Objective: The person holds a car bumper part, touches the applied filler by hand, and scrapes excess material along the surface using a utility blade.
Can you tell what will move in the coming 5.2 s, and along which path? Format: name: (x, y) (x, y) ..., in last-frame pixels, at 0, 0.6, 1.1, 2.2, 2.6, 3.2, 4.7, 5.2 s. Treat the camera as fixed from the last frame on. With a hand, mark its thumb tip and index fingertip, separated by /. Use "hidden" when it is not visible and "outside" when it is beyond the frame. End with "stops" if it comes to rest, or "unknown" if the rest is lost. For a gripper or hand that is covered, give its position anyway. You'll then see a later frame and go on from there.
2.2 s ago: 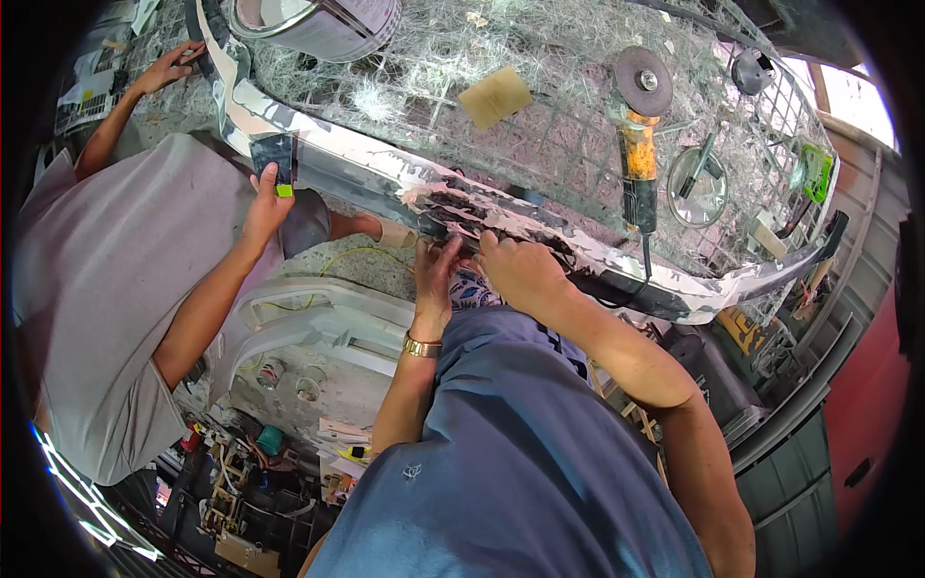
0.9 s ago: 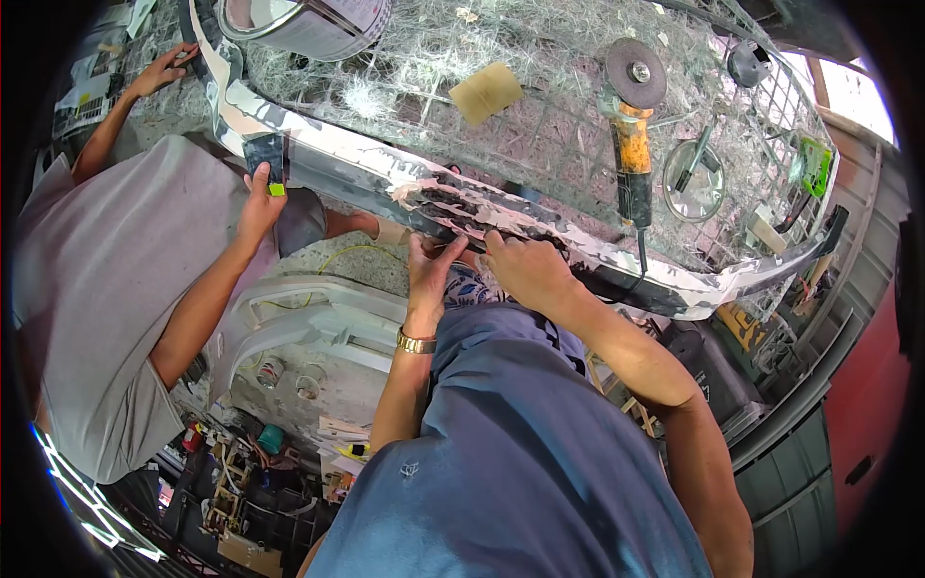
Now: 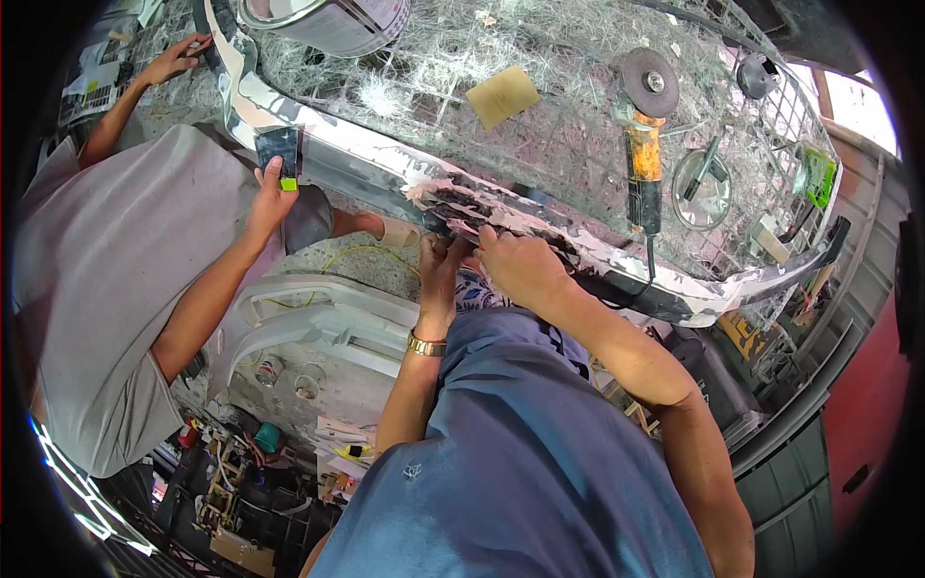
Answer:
red and black utility knife: (476, 236) (483, 242) (496, 244) (537, 265) (510, 257) (520, 260) (551, 210) (540, 205)
left hand: (460, 236)/(452, 236) (463, 236)/(452, 233) (475, 240)/(454, 232) (459, 276)/(450, 286) (483, 245)/(471, 252) (496, 247)/(473, 245) (488, 250)/(467, 241) (486, 249)/(467, 241)
right hand: (482, 258)/(498, 244) (487, 259)/(504, 245) (502, 263)/(517, 250) (541, 280)/(538, 246) (518, 282)/(522, 260) (537, 277)/(535, 262) (532, 226)/(525, 208) (523, 218)/(520, 198)

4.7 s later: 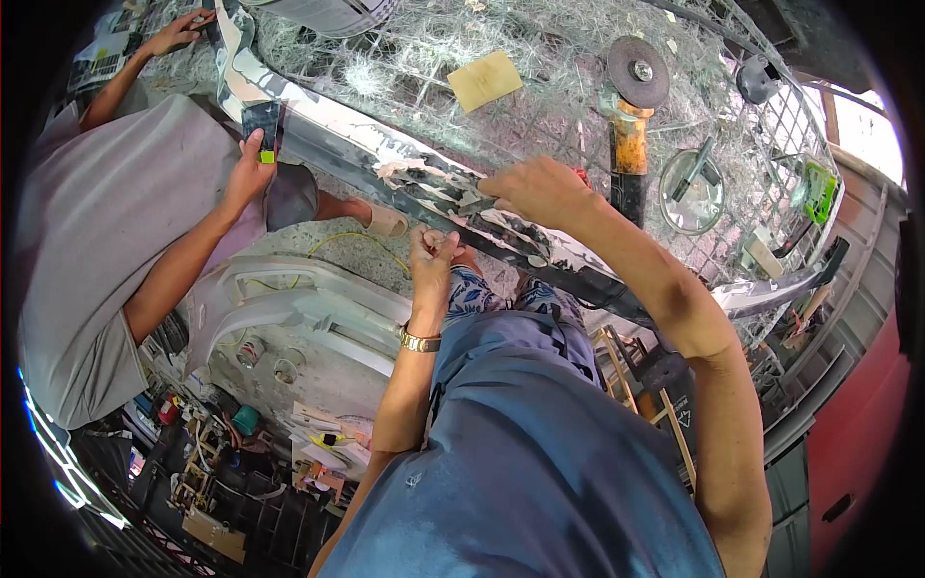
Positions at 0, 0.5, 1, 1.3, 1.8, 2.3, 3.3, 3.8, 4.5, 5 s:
red and black utility knife: (523, 195) (512, 190) (531, 216) (517, 204) (528, 219) (493, 249) (610, 244) (477, 179) (455, 160) (483, 166)
left hand: (456, 234)/(437, 224) (455, 234)/(437, 225) (453, 233)/(439, 227) (448, 233)/(436, 225) (448, 232)/(437, 225) (447, 232)/(435, 236) (380, 247)/(385, 264) (391, 218)/(396, 228) (402, 199)/(393, 210) (399, 198)/(393, 213)
right hand: (501, 210)/(496, 191) (492, 202)/(492, 181) (511, 220)/(510, 201) (501, 212)/(505, 195) (512, 228)/(514, 209) (496, 254)/(491, 237) (581, 222)/(603, 219) (462, 182)/(467, 167) (447, 167)/(449, 155) (477, 177)/(476, 163)

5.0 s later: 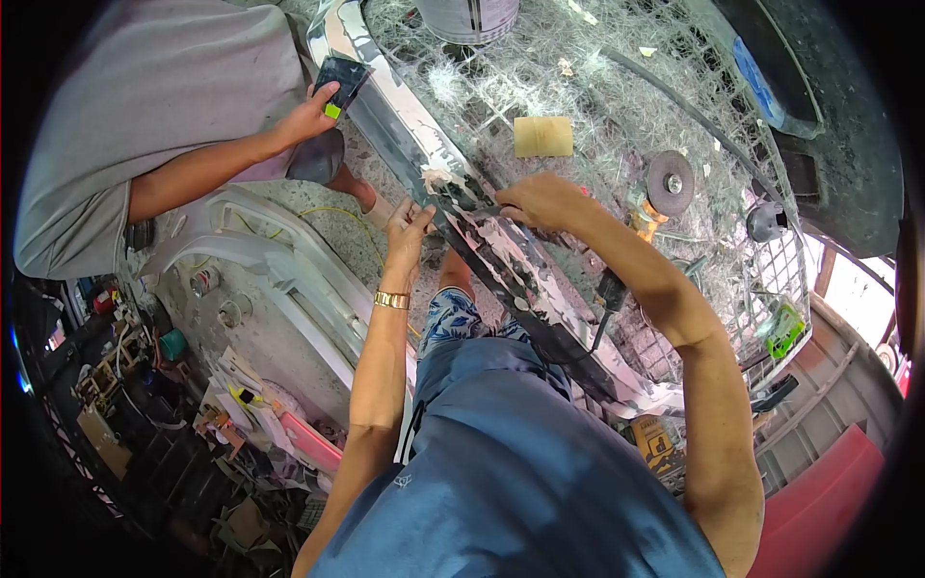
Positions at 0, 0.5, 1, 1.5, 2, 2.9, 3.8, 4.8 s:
red and black utility knife: (515, 208) (527, 218) (568, 205) (596, 253) (587, 299) (556, 396) (542, 378) (527, 246)
left hand: (433, 204)/(421, 214) (421, 220)/(408, 197) (474, 278)/(473, 269) (432, 284)/(430, 287) (414, 296)/(414, 307) (407, 298)/(404, 306) (397, 312)/(394, 317) (469, 266)/(471, 261)
right hand: (506, 216)/(509, 204) (515, 223)/(516, 211) (559, 213)/(560, 199) (580, 262)/(584, 238) (580, 297)/(586, 296) (549, 382)/(551, 380) (528, 375)/(535, 368) (519, 250)/(527, 240)

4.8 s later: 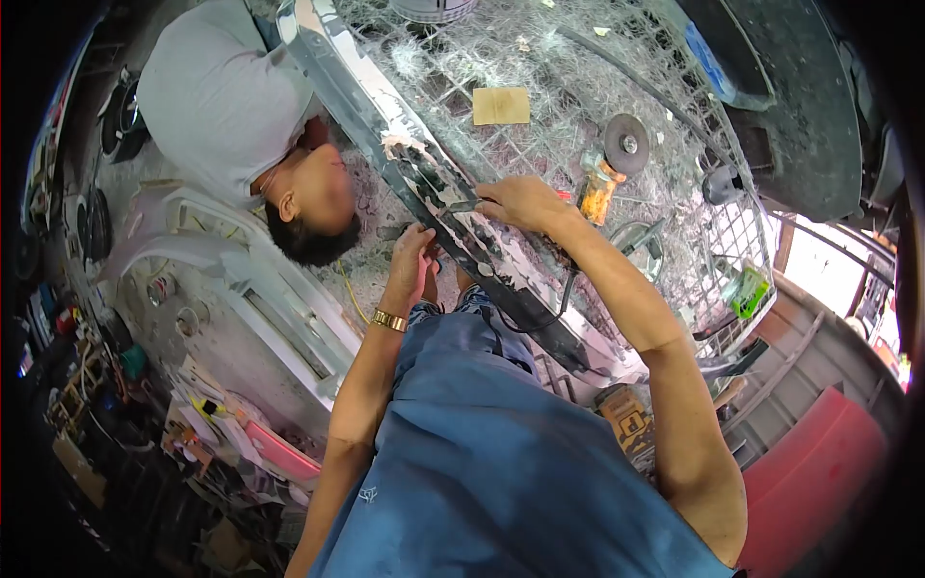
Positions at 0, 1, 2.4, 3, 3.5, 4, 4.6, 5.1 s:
red and black utility knife: (488, 205) (510, 232) (498, 216) (495, 206) (530, 239) (552, 249) (569, 251) (546, 227)
left hand: (431, 230)/(432, 225) (435, 231)/(436, 224) (395, 276)/(398, 277) (396, 275)/(400, 277) (428, 230)/(437, 224) (436, 230)/(442, 223) (434, 230)/(435, 221) (439, 229)/(439, 210)
right hand: (481, 208)/(488, 201) (505, 236)/(511, 225) (478, 240)/(502, 206) (468, 221)/(498, 191) (515, 237)/(522, 216) (541, 255)/(547, 220) (557, 254)/(568, 220) (540, 241)/(549, 211)

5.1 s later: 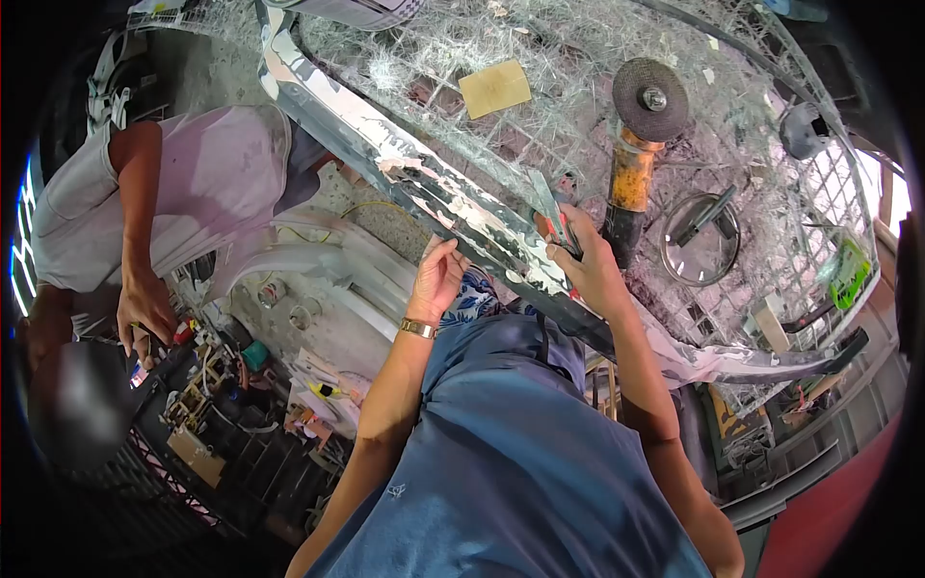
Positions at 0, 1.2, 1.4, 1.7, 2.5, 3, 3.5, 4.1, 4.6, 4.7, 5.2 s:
red and black utility knife: (559, 230) (571, 220) (561, 240) (508, 302) (474, 327) (504, 352) (502, 349) (530, 280) (530, 235) (522, 225) (551, 262)
left hand: (455, 241)/(454, 221) (412, 190)/(437, 186) (410, 193)/(445, 192) (409, 196)/(441, 202) (388, 230)/(404, 227) (405, 271)/(427, 245) (413, 259)/(432, 234) (462, 233)/(468, 226) (462, 227)/(467, 222) stops
right hand: (552, 249)/(562, 209) (561, 239)/(577, 201) (539, 248)/(567, 219) (492, 313)/(509, 308) (473, 331)/(484, 321) (508, 332)/(504, 339) (511, 328)/(506, 331) (518, 283)/(535, 283) (503, 255)/(535, 232) (496, 250)/(528, 225) (525, 265)/(545, 271)

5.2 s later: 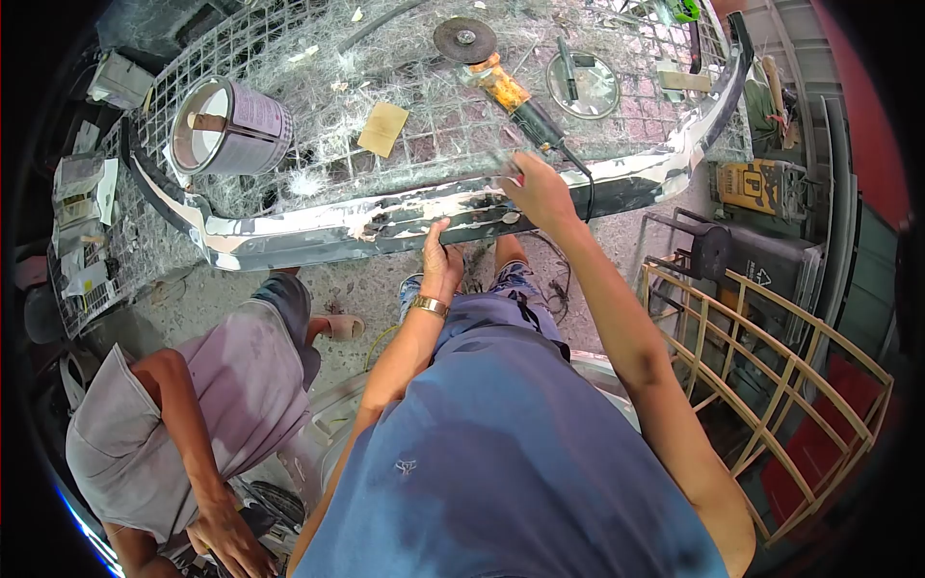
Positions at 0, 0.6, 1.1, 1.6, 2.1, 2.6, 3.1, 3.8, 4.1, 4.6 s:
red and black utility knife: (513, 169) (449, 126) (465, 127) stops
left hand: (444, 220)/(445, 217) (449, 238)/(450, 230) (449, 235)/(446, 232) (449, 236)/(447, 233) (449, 237)/(447, 237) (449, 236)/(447, 235) (449, 236)/(447, 233) (440, 238)/(442, 230) (441, 237)/(442, 230) (442, 234)/(437, 239)
right hand: (501, 185)/(516, 177) (453, 135)/(448, 113) (469, 177)/(456, 159) (461, 212)/(436, 164) (461, 215)/(435, 168) (461, 215)/(435, 170) (461, 215)/(434, 171) (461, 214)/(435, 166) (462, 213)/(438, 165) (507, 121)/(498, 95)

